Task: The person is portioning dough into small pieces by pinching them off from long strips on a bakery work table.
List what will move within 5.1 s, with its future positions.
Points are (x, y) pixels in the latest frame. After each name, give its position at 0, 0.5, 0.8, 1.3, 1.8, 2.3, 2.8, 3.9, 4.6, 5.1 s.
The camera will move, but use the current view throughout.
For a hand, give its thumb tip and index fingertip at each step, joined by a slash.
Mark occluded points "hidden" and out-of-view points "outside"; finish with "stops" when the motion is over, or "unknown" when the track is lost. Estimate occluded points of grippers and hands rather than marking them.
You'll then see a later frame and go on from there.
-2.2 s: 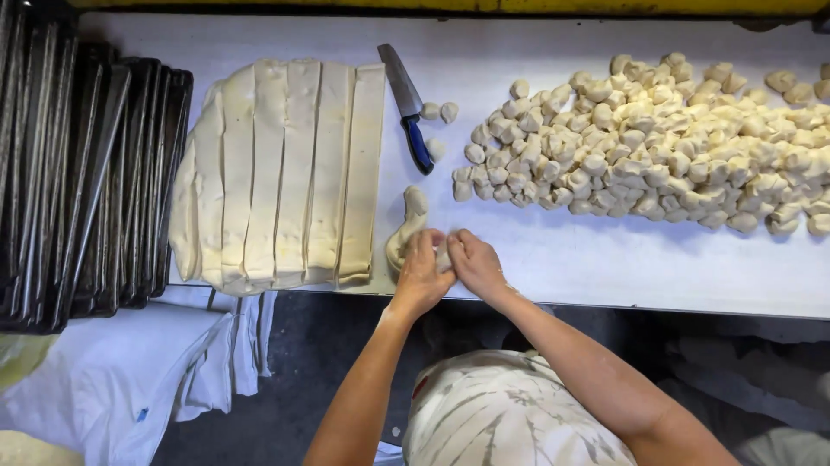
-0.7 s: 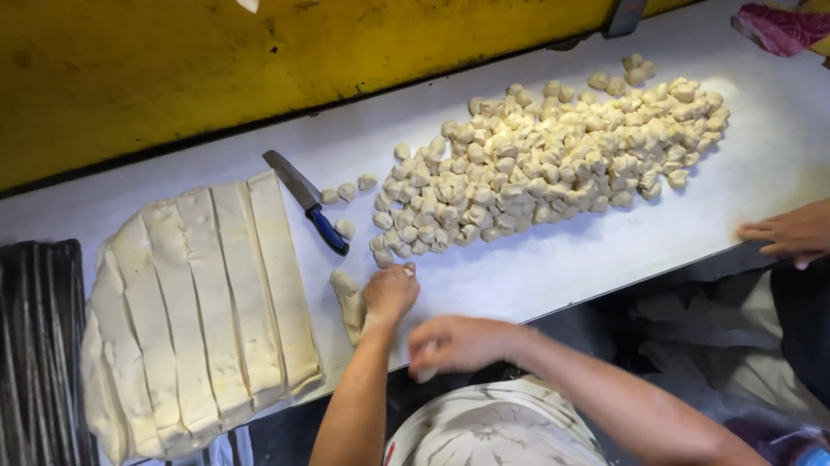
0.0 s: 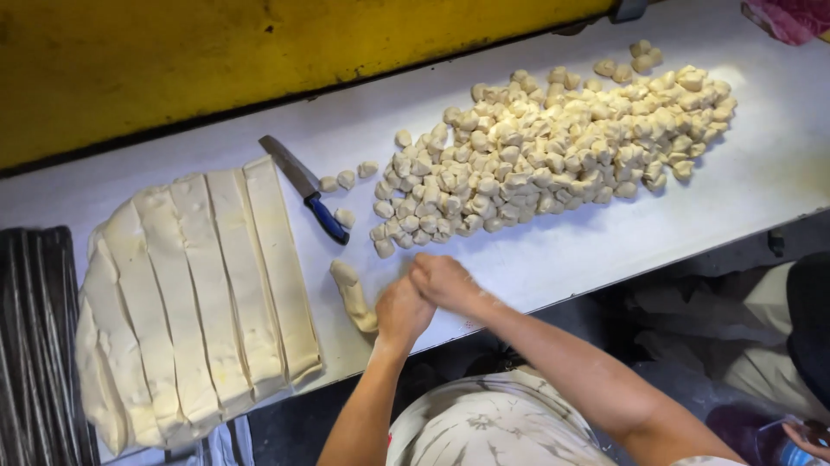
rolled dough rope: (359, 306) (351, 302) (351, 304) (377, 303) (391, 321) (384, 296) (398, 309) (384, 320) (362, 310) (358, 320)
left hand: (426, 290)/(420, 286) (402, 298)/(390, 287) (412, 299)/(403, 296) (391, 275)/(342, 259) (364, 314)/(342, 315) (372, 284)/(348, 259) (400, 316)/(378, 288) (439, 295)/(418, 272) (410, 259)/(404, 264) (403, 312)/(388, 286)
right hand: (410, 270)/(417, 276) (408, 259)/(406, 254) (399, 277)/(407, 289) (397, 288)/(391, 250) (430, 305)/(415, 286) (391, 317)/(374, 270) (452, 292)/(442, 268) (415, 262)/(402, 237) (416, 311)/(411, 316) (390, 279)/(398, 290)

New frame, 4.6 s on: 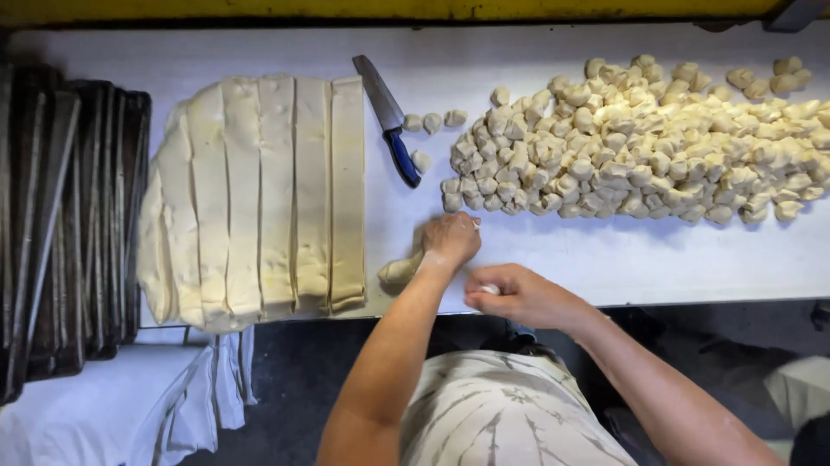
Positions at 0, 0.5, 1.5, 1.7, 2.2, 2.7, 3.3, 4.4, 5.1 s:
rolled dough rope: (415, 260) (414, 268) (407, 267) (404, 253) (407, 262) (444, 243) (440, 237) hidden (452, 230)
left hand: (479, 224)/(469, 228) (463, 273)/(455, 243) (460, 250)/(454, 247) (459, 231)/(453, 226) (449, 268)/(443, 243) (451, 261)/(440, 228) (439, 237)/(436, 240) (459, 240)/(450, 241) (451, 239)/(445, 223)
right hand: (481, 276)/(472, 279) (456, 238)/(459, 251) (458, 229)/(463, 238) (457, 283)/(457, 286) (444, 233)/(450, 245) (466, 224)/(469, 188) (448, 257)/(447, 261) (454, 225)/(460, 231) (465, 206)/(459, 211)

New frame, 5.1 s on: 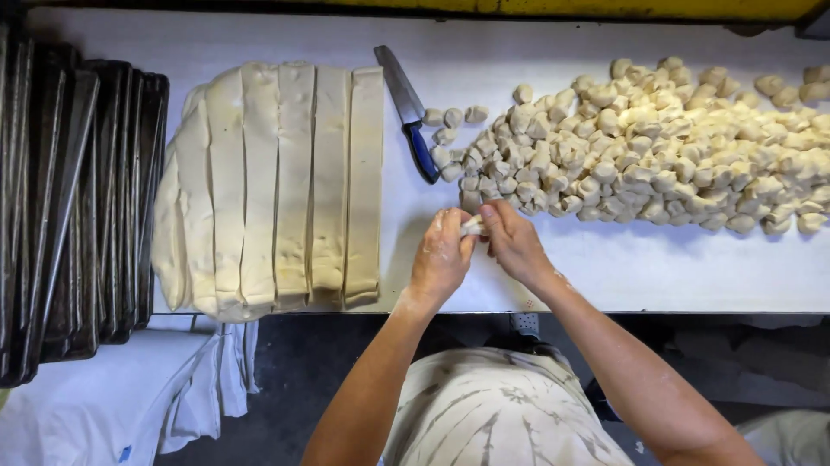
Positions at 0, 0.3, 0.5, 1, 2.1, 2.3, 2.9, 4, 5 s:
blue-handled knife: (409, 115) (409, 115) (409, 115) (409, 115) (409, 115) (409, 115) (409, 115) (405, 96) (447, 64)
left hand: (471, 236)/(466, 220) (485, 248)/(479, 224) (490, 230)/(479, 236) (473, 243)/(464, 209) (445, 234)/(448, 227) (421, 224)/(438, 250) (512, 290)/(504, 292) (423, 260)/(421, 249) (291, 54)/(296, 31)
right hand: (486, 203)/(478, 208) (484, 214)/(484, 227) (479, 211)/(489, 225) (489, 220)/(488, 197) (461, 214)/(454, 229) (463, 214)/(458, 228) (473, 211)/(487, 220) (406, 143)/(416, 110) (336, 94)/(328, 78)

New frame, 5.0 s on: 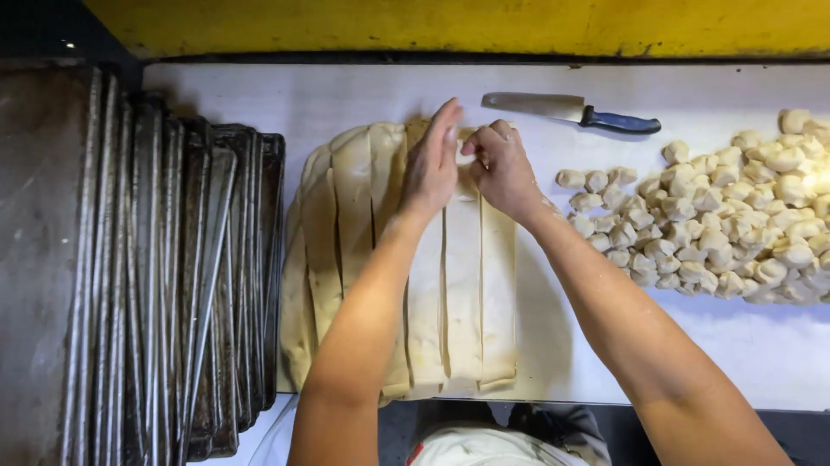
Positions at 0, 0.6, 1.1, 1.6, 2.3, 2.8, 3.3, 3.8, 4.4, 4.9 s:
long flat dough strip: (462, 252) (503, 341) (594, 388) (693, 338) (679, 323) (675, 310) stops
left hand: (450, 133)/(455, 106) (642, 386)/(619, 385) (526, 376)/(548, 334) (674, 364)/(642, 329) (654, 308)/(637, 278) (668, 380)/(676, 366) (688, 405)/(697, 396) (691, 395)/(699, 402) (706, 421)/(713, 415) (698, 414)/(702, 414)
right hand: (475, 162)/(472, 147) (455, 304)/(460, 258) outside/(696, 456) (656, 379)/(660, 333) (649, 333)/(643, 299) (714, 395)/(704, 382) (715, 406)/(708, 401) (742, 389)/(741, 385) (760, 398)/(765, 397) (713, 418)/(716, 409)

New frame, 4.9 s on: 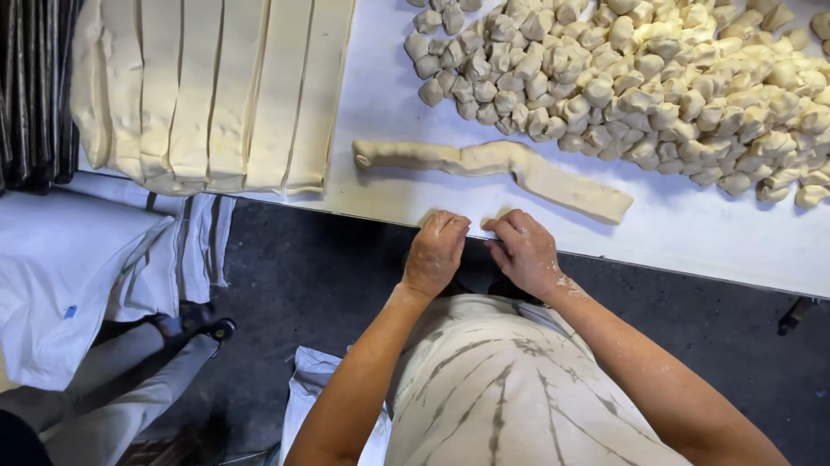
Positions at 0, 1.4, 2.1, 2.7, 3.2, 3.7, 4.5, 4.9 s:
right hand: (490, 243)/(490, 231) (503, 233)/(503, 221) (493, 245)/(492, 235) (498, 235)/(495, 225) (489, 230)/(495, 228) (501, 229)/(502, 230) (488, 236)/(494, 226) (500, 228)/(499, 228)

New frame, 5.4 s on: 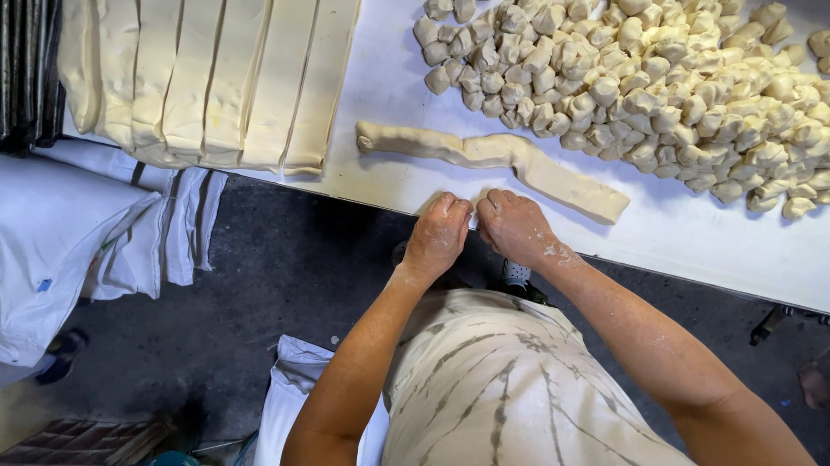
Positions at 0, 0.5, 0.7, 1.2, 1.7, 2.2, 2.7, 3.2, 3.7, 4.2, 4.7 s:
left hand: (466, 217)/(467, 213) (466, 216)/(468, 212) (466, 216)/(468, 212) (472, 224)/(470, 225) (481, 227)/(478, 221) (453, 275)/(443, 277) (422, 278)/(415, 276) (464, 249)/(460, 245) (471, 252)/(469, 249) (465, 197)/(465, 180) (499, 138)/(474, 124)
right hand: (488, 227)/(491, 218) (492, 223)/(495, 220) (489, 222)/(492, 223) (488, 235)/(493, 220) (510, 213)/(512, 209) (515, 210)/(516, 208) (490, 229)/(493, 229) (496, 242)/(501, 234) (537, 288)/(539, 282) (550, 297)/(547, 283) (521, 159)/(540, 139)

